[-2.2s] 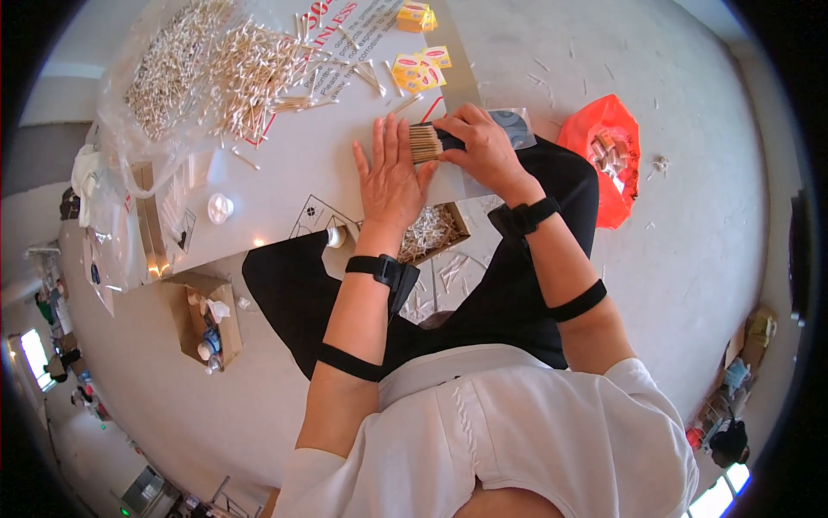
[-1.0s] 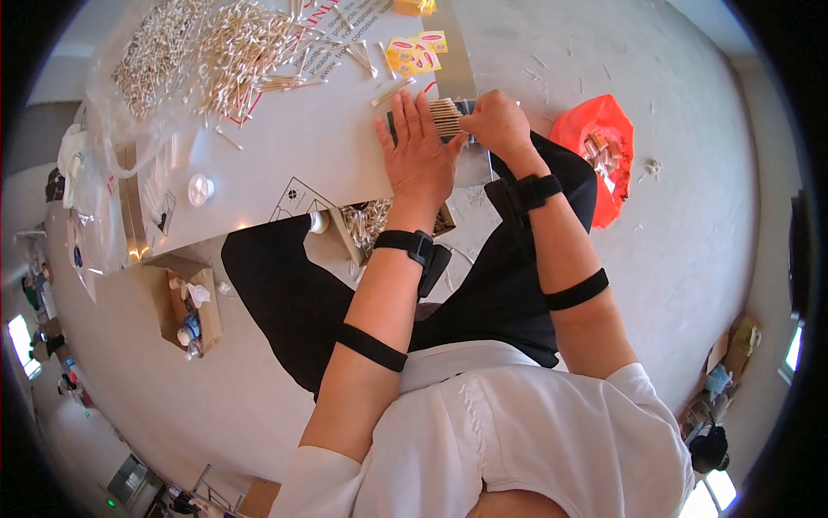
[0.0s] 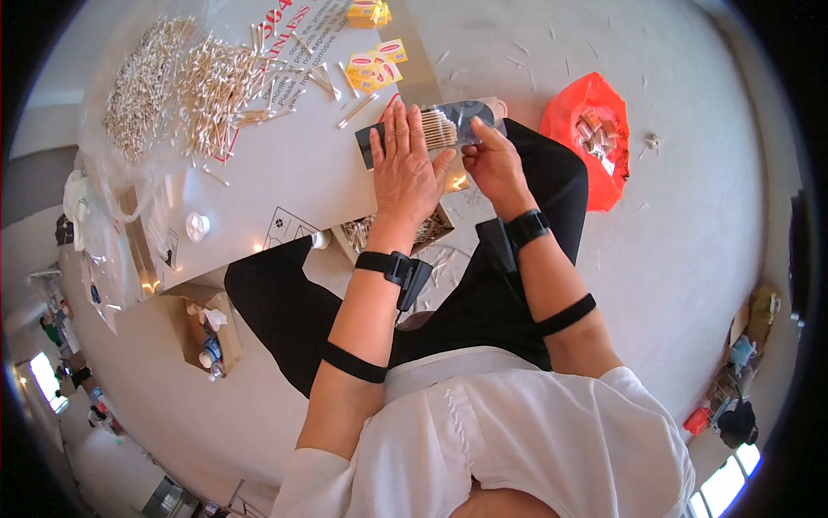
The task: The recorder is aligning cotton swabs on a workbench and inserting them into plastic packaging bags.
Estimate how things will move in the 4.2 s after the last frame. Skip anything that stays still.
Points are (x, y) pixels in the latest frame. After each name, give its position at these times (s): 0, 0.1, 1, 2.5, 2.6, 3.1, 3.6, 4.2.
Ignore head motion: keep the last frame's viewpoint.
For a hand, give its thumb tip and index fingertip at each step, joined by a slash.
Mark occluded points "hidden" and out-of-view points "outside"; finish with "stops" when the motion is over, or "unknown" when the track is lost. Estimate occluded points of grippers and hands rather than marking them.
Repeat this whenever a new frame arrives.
left hand: (448, 151)/(411, 106) (442, 150)/(407, 106) (396, 116)/(380, 94) (411, 113)/(411, 106) (404, 99)/(399, 79) (384, 117)/(370, 93) (398, 113)/(387, 91) (405, 111)/(392, 88)
right hand: (476, 118)/(472, 127) (458, 111)/(456, 115) (452, 110)/(450, 114) (435, 151)/(443, 142) (453, 140)/(459, 131) (448, 108)/(450, 109) (447, 108)/(449, 111) (455, 130)/(471, 136)

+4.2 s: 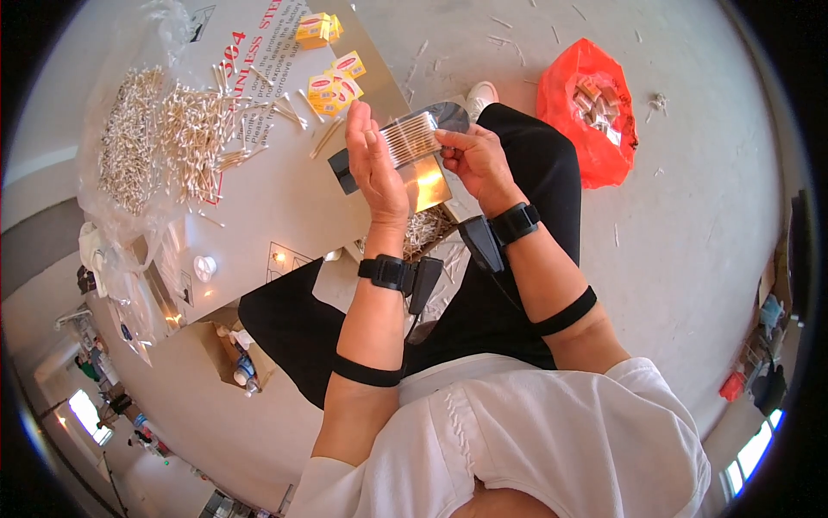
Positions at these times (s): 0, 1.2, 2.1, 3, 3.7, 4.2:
yellow label card: hidden (328, 92) (369, 140) (393, 146) (400, 144) (405, 144)
left hand: (368, 130)/(357, 103) (312, 91)/(306, 81) (361, 142)/(361, 150) (396, 154)/(397, 169) (397, 163)/(382, 138) (418, 183)/(394, 143)
right hand: (435, 132)/(453, 135) (447, 117)/(442, 121) (429, 117)/(433, 118) stops

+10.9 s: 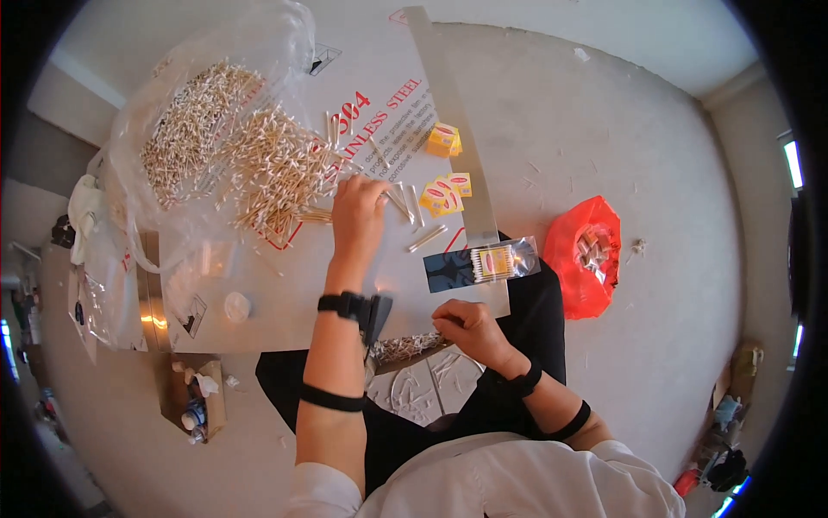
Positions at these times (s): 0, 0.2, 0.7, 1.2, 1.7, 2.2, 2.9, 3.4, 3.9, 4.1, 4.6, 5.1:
single cotton swab: (397, 203) (396, 209) (370, 211) (393, 323) hidden hidden hidden hidden hidden hidden hidden hidden
single cotton swab: (406, 203) (406, 203) (406, 203) (406, 203) (381, 240) (409, 348) hidden hidden hidden hidden hidden hidden
left hand: (379, 202)/(379, 193) (387, 197)/(387, 194) (352, 222)/(352, 220) (386, 334)/(387, 327) (357, 240)/(352, 231) (380, 329)/(375, 328) (396, 254)/(394, 251) (373, 302)/(373, 295) (384, 301)/(379, 295) (384, 300)/(379, 293) (337, 275)/(333, 263) (322, 263)/(319, 259)
right hand: (435, 326)/(435, 323) (436, 323)/(434, 320) (431, 322)/(429, 320) (431, 319)/(429, 319) (429, 320)/(428, 321) (430, 317)/(428, 316) (439, 257)/(445, 261) (409, 229)/(414, 231) (402, 204)/(401, 194) (405, 228)/(408, 227) (404, 267)/(401, 254) (399, 268)/(400, 265)

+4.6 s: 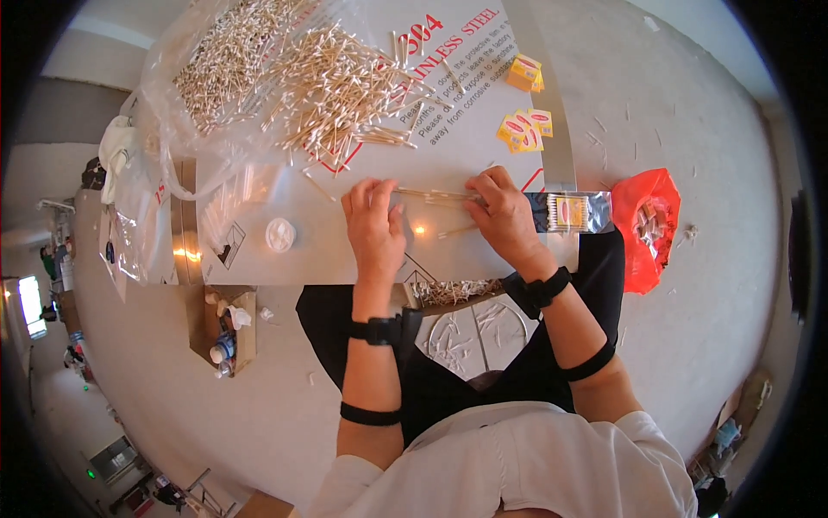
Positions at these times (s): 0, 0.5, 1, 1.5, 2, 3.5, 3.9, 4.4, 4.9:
second bunch of cotton swabs: (388, 137) (388, 137) (389, 136) (445, 180) (447, 189) (451, 190) (443, 203) (448, 206) (461, 206)
left hand: (397, 205)/(395, 191) (381, 191)/(378, 186) (378, 141)/(378, 129) (441, 195)/(434, 174) (449, 203)/(424, 157) (457, 211)/(440, 164) (401, 183)/(383, 147) (396, 187)/(392, 154) (478, 238)/(449, 182)
right hand: (472, 204)/(472, 189) (467, 204)/(468, 201) (466, 216)/(470, 211) (474, 211)/(476, 207) (456, 146)/(470, 144) (460, 251)/(457, 251) (476, 228)/(471, 218) (477, 173)/(464, 147) (534, 192)/(508, 172)

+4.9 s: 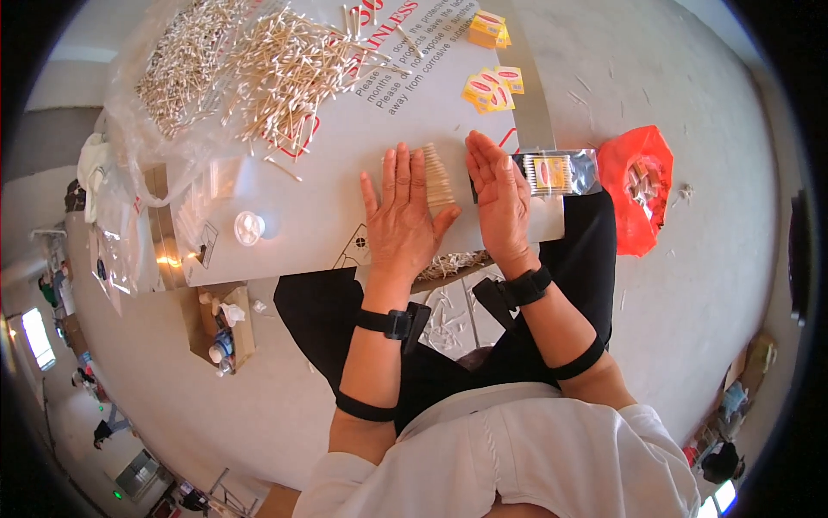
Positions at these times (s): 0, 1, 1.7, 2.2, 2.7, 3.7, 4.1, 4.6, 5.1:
left hand: (455, 208)/(416, 152) (379, 137)/(376, 116) (423, 183)/(396, 145) (437, 198)/(390, 156) (373, 176)/(369, 139) (423, 241)/(424, 223) (436, 241)/(413, 205) (460, 211)/(420, 162) (419, 203)/(371, 168)
right hand: (509, 155)/(479, 136) (444, 114)/(427, 100) (485, 148)/(465, 129) (485, 160)/(466, 134) (478, 156)/(459, 131) (473, 240)/(473, 234) stops

